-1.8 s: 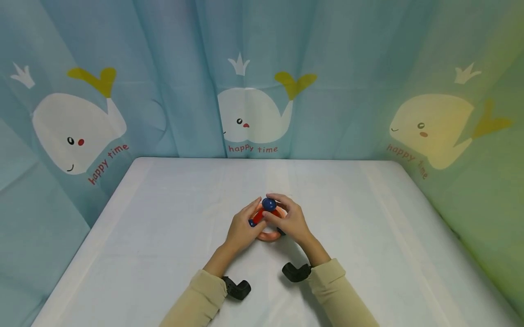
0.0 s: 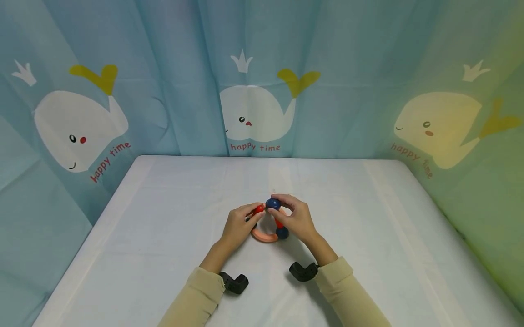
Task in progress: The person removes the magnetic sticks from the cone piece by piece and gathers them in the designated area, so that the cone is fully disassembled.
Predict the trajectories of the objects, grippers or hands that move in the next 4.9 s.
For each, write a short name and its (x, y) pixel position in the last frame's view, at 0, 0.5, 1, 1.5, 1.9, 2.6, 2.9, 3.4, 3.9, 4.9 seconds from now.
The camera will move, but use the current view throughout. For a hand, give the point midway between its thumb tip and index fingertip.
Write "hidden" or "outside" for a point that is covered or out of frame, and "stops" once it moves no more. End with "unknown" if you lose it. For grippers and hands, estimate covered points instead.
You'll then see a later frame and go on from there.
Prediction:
blue magnetic ball: (273, 204) (273, 207) (272, 213) (272, 213) (272, 213) (276, 203) (277, 201) (278, 201) (278, 201) (291, 184)
red magnetic stick: (278, 223) (278, 225) (274, 231) stops
blue magnetic ball: (282, 233) (280, 237) (276, 244) stops
left hand: (274, 210) (272, 210) (270, 210) (278, 222) (285, 224) (289, 227) (290, 227) (280, 203) (290, 207) (292, 207)
right hand: (281, 204) (282, 210) (282, 214) (284, 211) (279, 213) (284, 204) (286, 201) (287, 200) (288, 200) (301, 183)

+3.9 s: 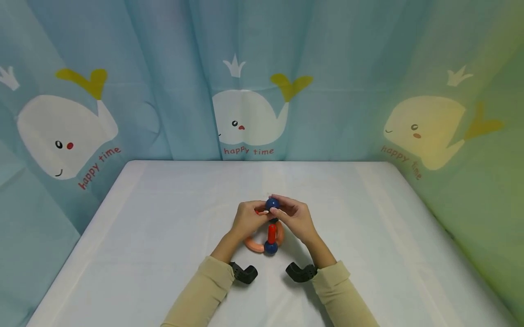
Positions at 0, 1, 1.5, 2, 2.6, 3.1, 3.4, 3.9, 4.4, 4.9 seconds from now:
blue magnetic ball: (273, 204) (285, 187) (288, 189) stops
red magnetic stick: hidden hidden hidden hidden (251, 218) (242, 212) (241, 213) (241, 211) (242, 209) (251, 198)
red magnetic stick: hidden (274, 210) (273, 209) (274, 210) (275, 210) (262, 199) stops
red magnetic stick: (272, 234) (272, 234) (272, 234) (272, 234) (271, 235) (267, 221) stops
pink curved magnetic stick: (254, 246) (254, 246) (254, 246) (254, 246) (251, 245) (250, 238) (247, 237) (249, 237) stops
blue magnetic ball: (270, 247) (270, 247) (270, 247) (270, 247) (270, 249) (268, 234) (269, 233) stops
blue magnetic ball: (273, 220) (274, 219) (273, 219) (273, 220) (273, 218) (261, 207) stops
pink curved magnetic stick: (260, 210) (260, 210) (260, 210) (261, 212) (261, 214) (250, 206) (248, 207) stops
pink curved magnetic stick: (281, 233) (281, 233) (281, 233) (281, 233) (281, 233) (273, 221) (268, 211) (273, 215) stops
left hand: (284, 210) (287, 210) (287, 210) (283, 208) (258, 225) (251, 219) stops
right hand: (283, 203) (295, 186) (297, 187) (298, 190) (305, 198) (278, 210) (255, 215) (251, 211) (249, 209) (259, 200)

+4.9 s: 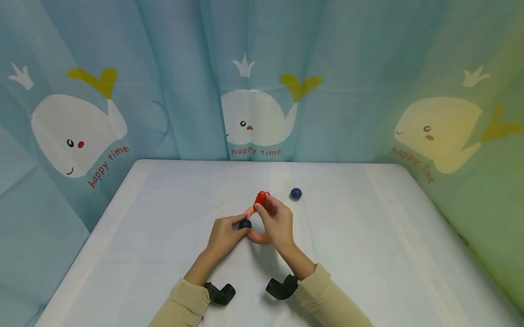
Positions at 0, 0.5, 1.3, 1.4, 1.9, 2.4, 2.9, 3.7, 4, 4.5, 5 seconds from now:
red magnetic stick: (260, 200) (289, 199) (298, 213) (299, 214) (300, 215) (300, 220) hidden hidden hidden (302, 216) (302, 216)
red magnetic stick: (267, 195) (267, 195) (267, 195) (267, 195) (267, 195) (267, 195) (267, 195) (267, 198) (271, 194) (291, 188) (305, 202)
left hand: (259, 221) (259, 222) (259, 222) (259, 222) (259, 222) (259, 216) (270, 201) (278, 205) stops
right hand: (267, 201) (298, 200) (307, 214) (308, 215) (309, 218) (309, 209) (284, 201) (276, 199) (280, 194) (299, 189) (315, 203)

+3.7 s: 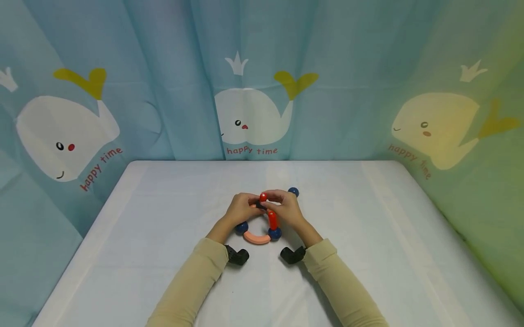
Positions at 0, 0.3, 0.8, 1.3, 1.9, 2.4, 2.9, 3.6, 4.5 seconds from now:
red magnetic stick: (263, 198) (267, 194) (287, 188) (302, 202) (311, 219) (308, 218) stops
left hand: (275, 205) (275, 205) (275, 205) (275, 205) (275, 205) (275, 205) (274, 204) (277, 226) (286, 235)
right hand: (273, 199) (277, 194) (296, 189) (312, 202) (321, 219) (319, 217) (316, 215) (316, 212) (284, 219)

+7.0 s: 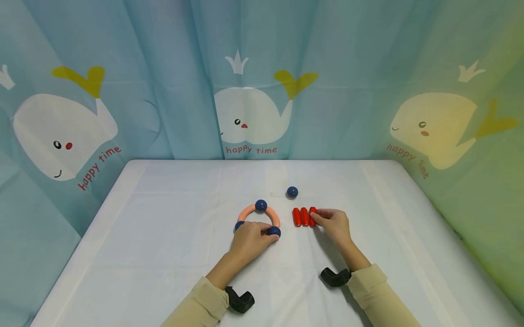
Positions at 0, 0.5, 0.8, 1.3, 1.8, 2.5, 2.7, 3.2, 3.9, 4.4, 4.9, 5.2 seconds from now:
pink curved magnetic stick: hidden hidden (262, 240) (263, 240) (262, 242) (256, 242) (252, 241) (261, 243) (311, 221) (324, 216) stops
blue magnetic ball: (261, 206) (261, 206) (261, 206) (261, 206) (258, 205) (251, 204) stops
pink curved magnetic stick: (273, 215) (273, 215) (273, 215) (273, 215) (271, 213) (266, 210) stops
left hand: (286, 232) (277, 236) (269, 243) (271, 242) (271, 245) (264, 234) (258, 231) (255, 231) stops
right hand: (324, 213) (322, 210) (302, 215) (282, 233) (283, 229) (276, 231) (269, 242) (278, 245) (326, 229) (335, 220) stops

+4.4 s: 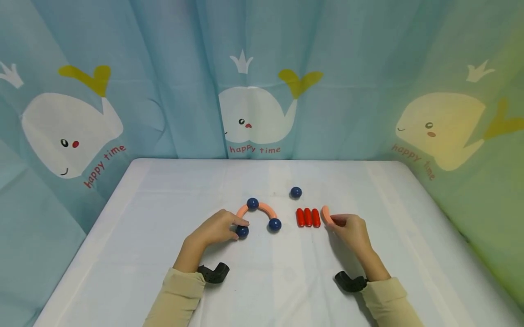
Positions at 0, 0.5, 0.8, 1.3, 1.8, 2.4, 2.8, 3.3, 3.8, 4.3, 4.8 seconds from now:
blue magnetic ball: (242, 232) (241, 232) (243, 233) (253, 235) (258, 239) (261, 239) (261, 240) (277, 234) (296, 210) (307, 200) (311, 192)
blue magnetic ball: (274, 224) (274, 224) (274, 224) (280, 218) stops
pink curved magnetic stick: (242, 212) (241, 212) (242, 212) (245, 214) (246, 216) (249, 230) (250, 233) (253, 238) stops
left hand: (254, 233) (254, 233) (255, 234) (265, 237) (271, 240) stops
right hand: (339, 221) (336, 222) (335, 222) (311, 227) (281, 235) (272, 239) (268, 241) (284, 235) (305, 210) (315, 200) (319, 192)

